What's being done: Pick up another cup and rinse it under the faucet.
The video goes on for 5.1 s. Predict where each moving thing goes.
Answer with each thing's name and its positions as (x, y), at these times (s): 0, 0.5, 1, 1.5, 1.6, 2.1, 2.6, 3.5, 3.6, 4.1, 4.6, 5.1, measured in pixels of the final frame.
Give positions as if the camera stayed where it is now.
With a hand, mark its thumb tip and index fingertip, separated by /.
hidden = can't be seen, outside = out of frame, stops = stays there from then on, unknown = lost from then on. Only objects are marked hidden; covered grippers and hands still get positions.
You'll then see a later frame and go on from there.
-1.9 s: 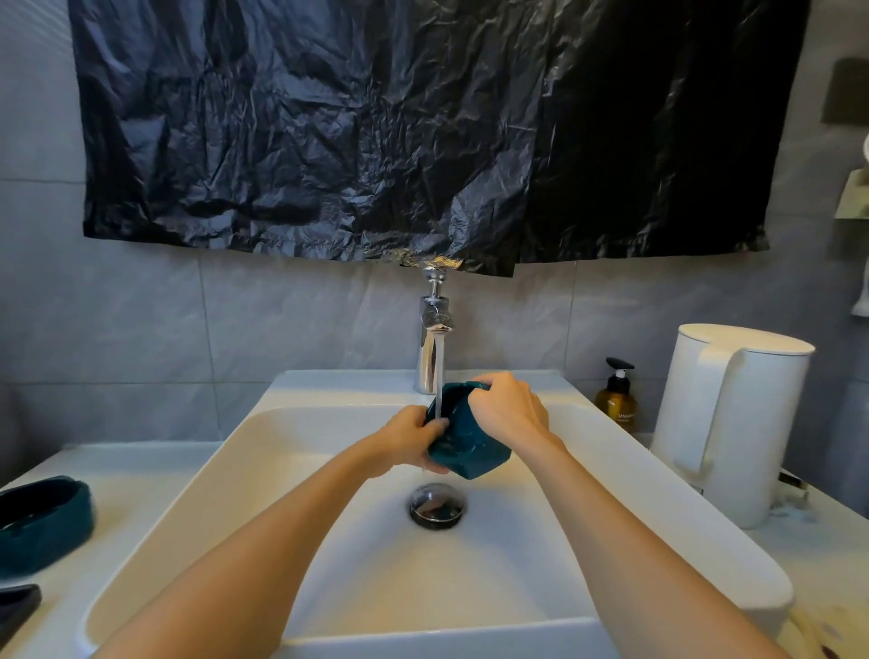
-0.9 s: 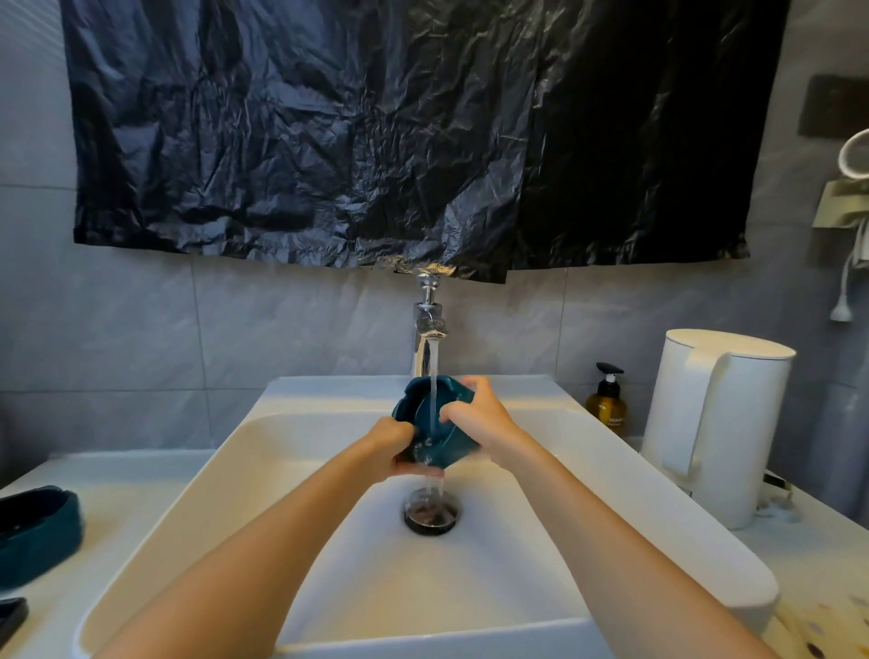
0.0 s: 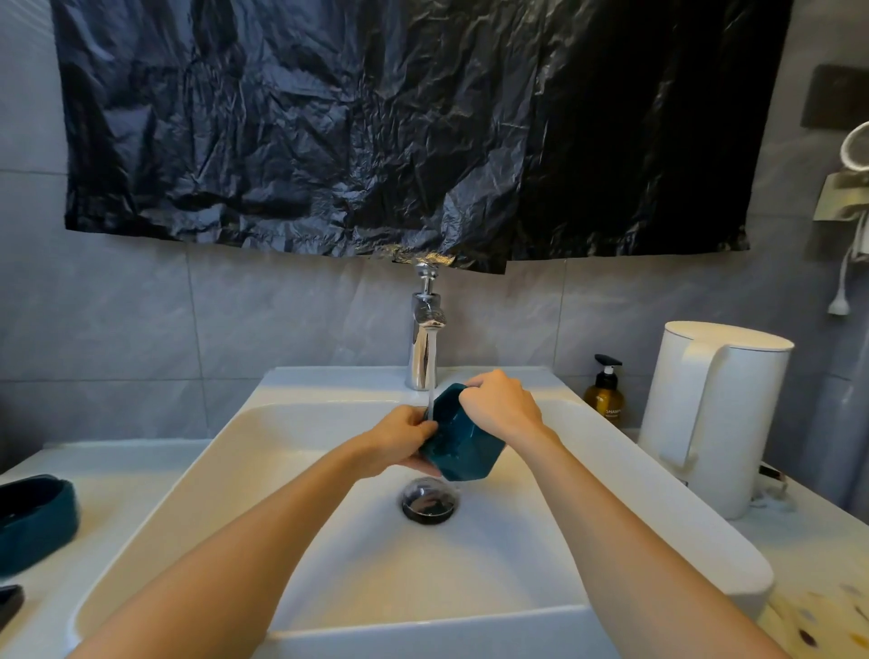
teal faceted ceramic cup: (462, 432) (446, 428) (447, 439) (453, 432) (447, 434) (436, 419) (448, 429) (462, 433) (463, 440) (438, 406) (450, 444) (458, 440)
left hand: (434, 427)/(447, 430) (416, 425)/(424, 427) (425, 451)/(426, 441) (426, 426)/(439, 425) (428, 422)/(436, 423) (414, 434)/(429, 419) (425, 436)/(432, 409) (437, 420)/(443, 432) (432, 442)/(445, 429) (427, 431)/(434, 419) (436, 421)/(425, 432) (438, 414)/(443, 433)
right hand: (471, 394)/(456, 401) (444, 401)/(439, 382) (454, 409)/(435, 393) (460, 400)/(433, 386) (454, 401)/(430, 385) (443, 405)/(441, 373) (457, 397)/(441, 380) (464, 403)/(452, 408) (460, 409)/(442, 412) (449, 410)/(450, 375) (455, 405)/(445, 398) (457, 402)/(452, 403)

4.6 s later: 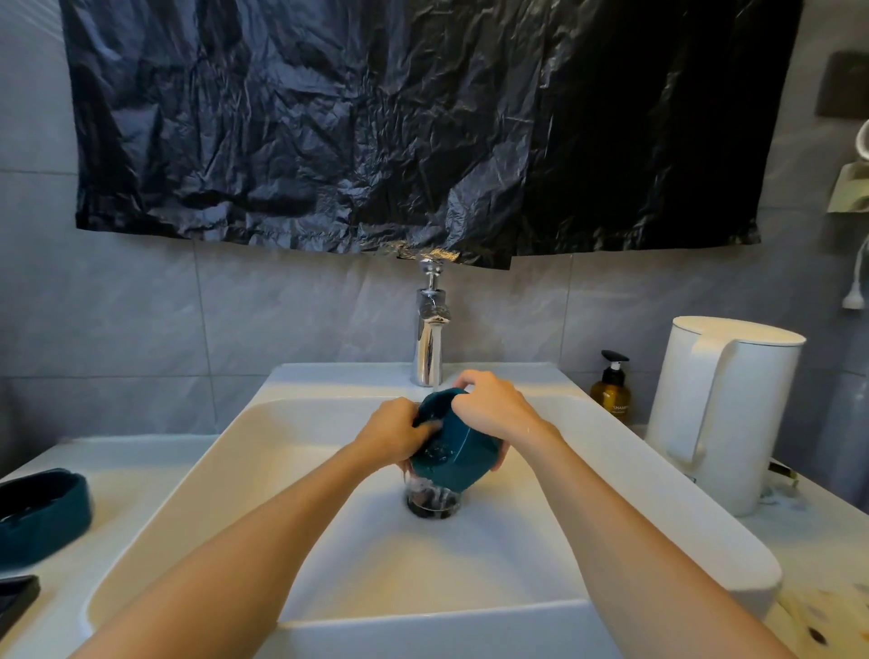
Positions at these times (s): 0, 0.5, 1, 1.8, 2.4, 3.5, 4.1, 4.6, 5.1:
teal faceted ceramic cup: (455, 440) (462, 436) (443, 437) (406, 438) (417, 409) (437, 423) (439, 409) (443, 408) (429, 410)
left hand: (440, 417)/(429, 428) (442, 410)/(448, 429) (418, 413)/(429, 415) (403, 397)/(394, 408) (394, 389)/(402, 367) (419, 389)/(436, 375) (428, 359)/(441, 377) (439, 355)/(449, 375) (422, 347)/(439, 374)
right hand: (459, 401)/(449, 394) (462, 398)/(457, 399) (461, 408)/(442, 401) (423, 416)/(430, 438) (415, 445)/(407, 423) (418, 380)/(416, 417) (428, 362)/(414, 389) (430, 357)/(409, 387) (423, 361)/(408, 394)

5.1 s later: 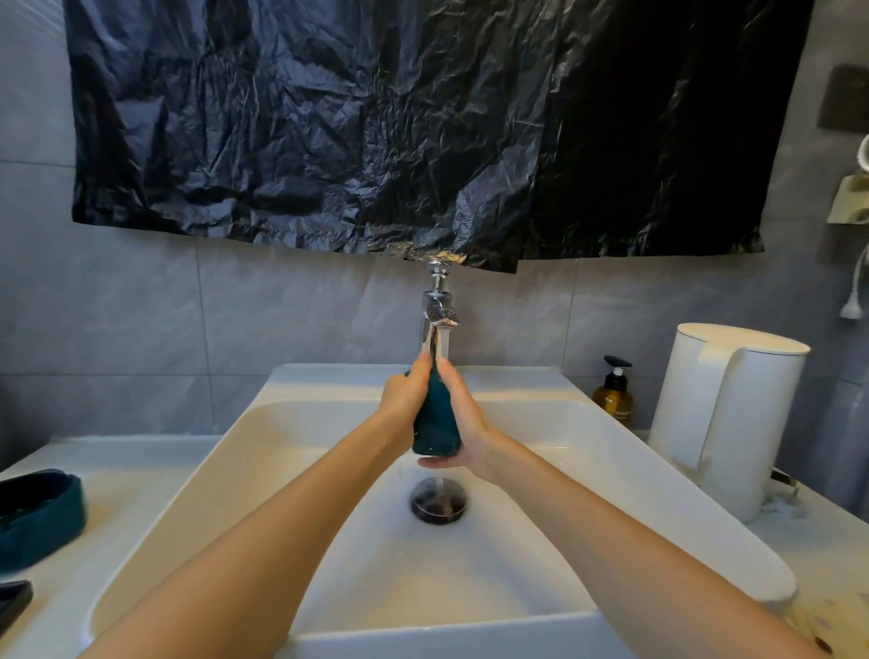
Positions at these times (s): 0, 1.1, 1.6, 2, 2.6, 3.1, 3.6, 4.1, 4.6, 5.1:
teal faceted ceramic cup: (436, 413) (438, 413) (447, 402) (431, 417) (424, 407) (454, 403) (452, 407) (426, 406) (448, 401) (446, 400)
left hand: (430, 349)/(446, 377) (437, 364)/(451, 376) (454, 358)/(462, 372) (430, 361)/(444, 376) (424, 358)/(438, 374) (452, 354)/(466, 373) (460, 358)/(459, 377) (423, 358)/(440, 372) (454, 361)/(465, 370) (449, 354)/(459, 377)
right hand: (431, 364)/(414, 397) (430, 369)/(419, 375) (449, 350)/(423, 386) (424, 367)/(418, 372) (420, 368)/(414, 356) (450, 354)/(427, 389) (453, 361)/(428, 388) (426, 356)/(415, 354) (448, 349)/(425, 385) (448, 356)/(427, 380)

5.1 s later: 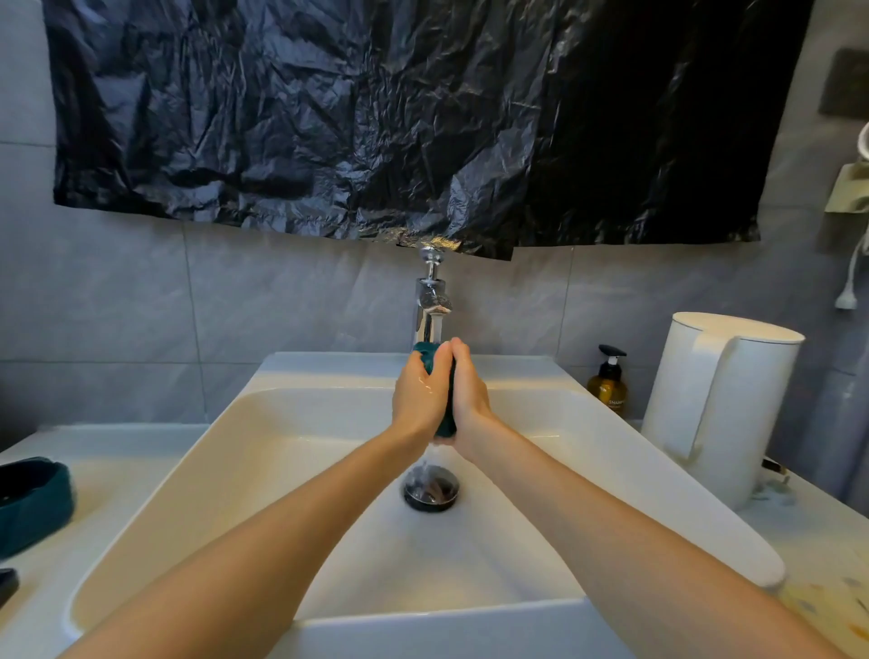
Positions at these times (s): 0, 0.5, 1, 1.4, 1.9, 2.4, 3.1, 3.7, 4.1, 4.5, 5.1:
teal faceted ceramic cup: (439, 389) (426, 383) (429, 395) (441, 391) (416, 387) (425, 401) (407, 400) (398, 380) (400, 383) (389, 378) (401, 385)
left hand: (442, 341)/(452, 365) (430, 330)/(445, 348) (427, 335)/(439, 358) (428, 340)/(447, 359) (409, 338)/(420, 362) (421, 344)/(429, 375) (411, 356)/(418, 376) (385, 342)/(400, 356) (384, 351)/(396, 360) (369, 345)/(376, 352) (371, 347)/(378, 363)
right hand: (441, 344)/(419, 369) (423, 344)/(422, 335) (424, 352)/(408, 364) (434, 348)/(422, 356) (421, 347)/(416, 329) (455, 368)/(434, 341) (443, 380)/(420, 346) (449, 389)/(427, 362) (443, 408)/(420, 380) (441, 399)/(415, 387) (433, 421)/(418, 362)

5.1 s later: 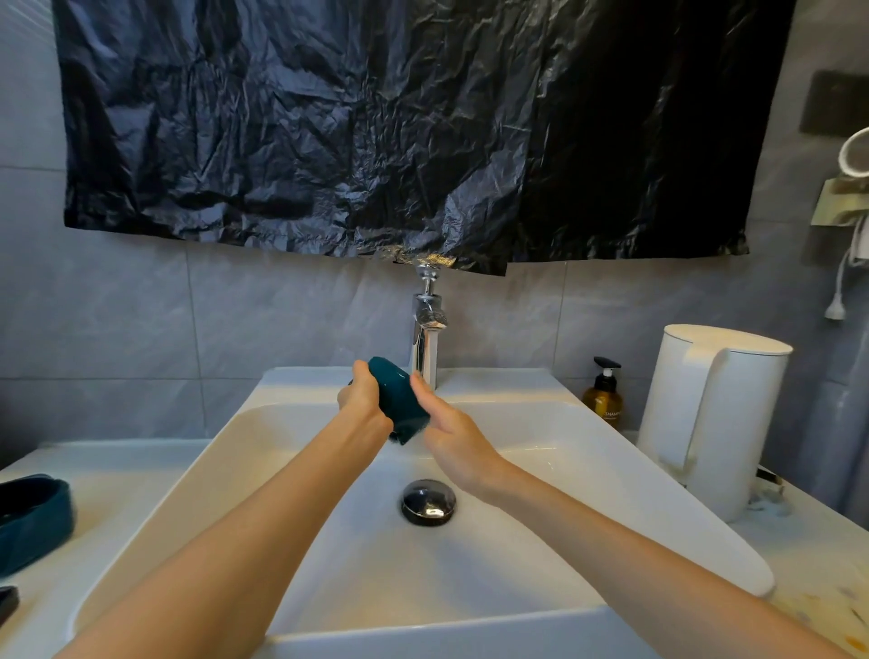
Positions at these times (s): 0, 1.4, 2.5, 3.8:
teal faceted ceramic cup: (399, 399) (412, 404) (416, 400) (464, 423)
left hand: (369, 362)/(376, 377) (413, 364)/(419, 381) (413, 352)/(421, 374) (438, 386)/(448, 416)
right hand: (430, 434)/(415, 376) (425, 360)/(403, 371) (444, 288)/(433, 244) (464, 371)/(457, 401)

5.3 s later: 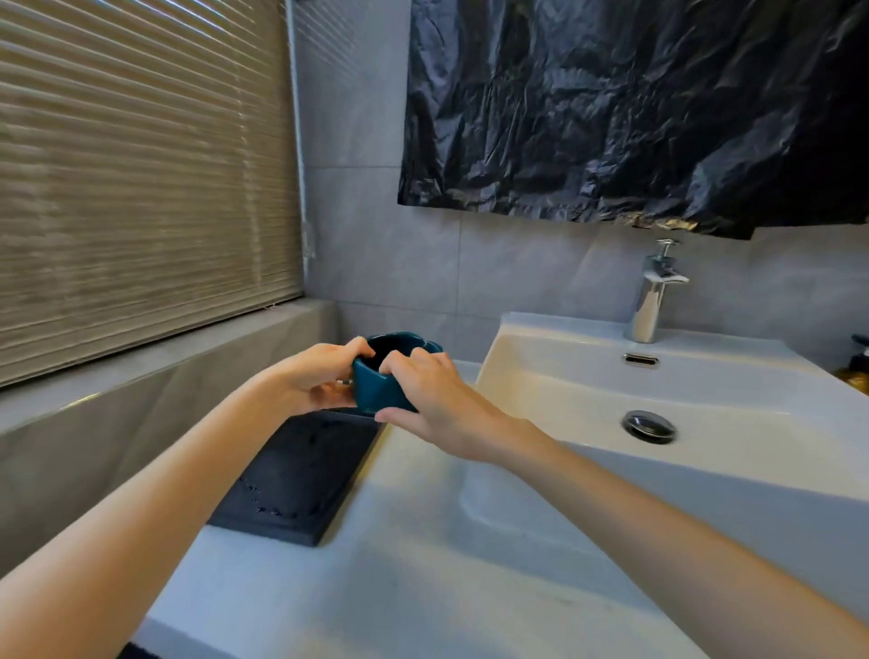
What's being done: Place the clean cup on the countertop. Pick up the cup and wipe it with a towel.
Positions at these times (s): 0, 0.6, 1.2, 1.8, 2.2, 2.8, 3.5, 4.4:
teal faceted ceramic cup: (395, 372) (397, 458) (411, 454) (412, 453) (423, 461) stops
teal faceted ceramic cup: (373, 383) (373, 383) (373, 380) (365, 376) (377, 311) (595, 335) (722, 319) (740, 349)
left hand: (375, 354)/(380, 371) (341, 396)/(344, 389) (378, 393)/(371, 369) (375, 386)/(364, 372) (387, 332)/(376, 317) (595, 382)/(592, 364) (709, 347)/(696, 288) (723, 333)/(723, 354)
right hand: (374, 404)/(382, 374) (369, 486)/(381, 464) (383, 477)/(395, 461) (384, 454)/(387, 428) (412, 344)/(413, 319) (620, 326)/(616, 329) (761, 328)/(793, 274) (802, 310)/(779, 329)

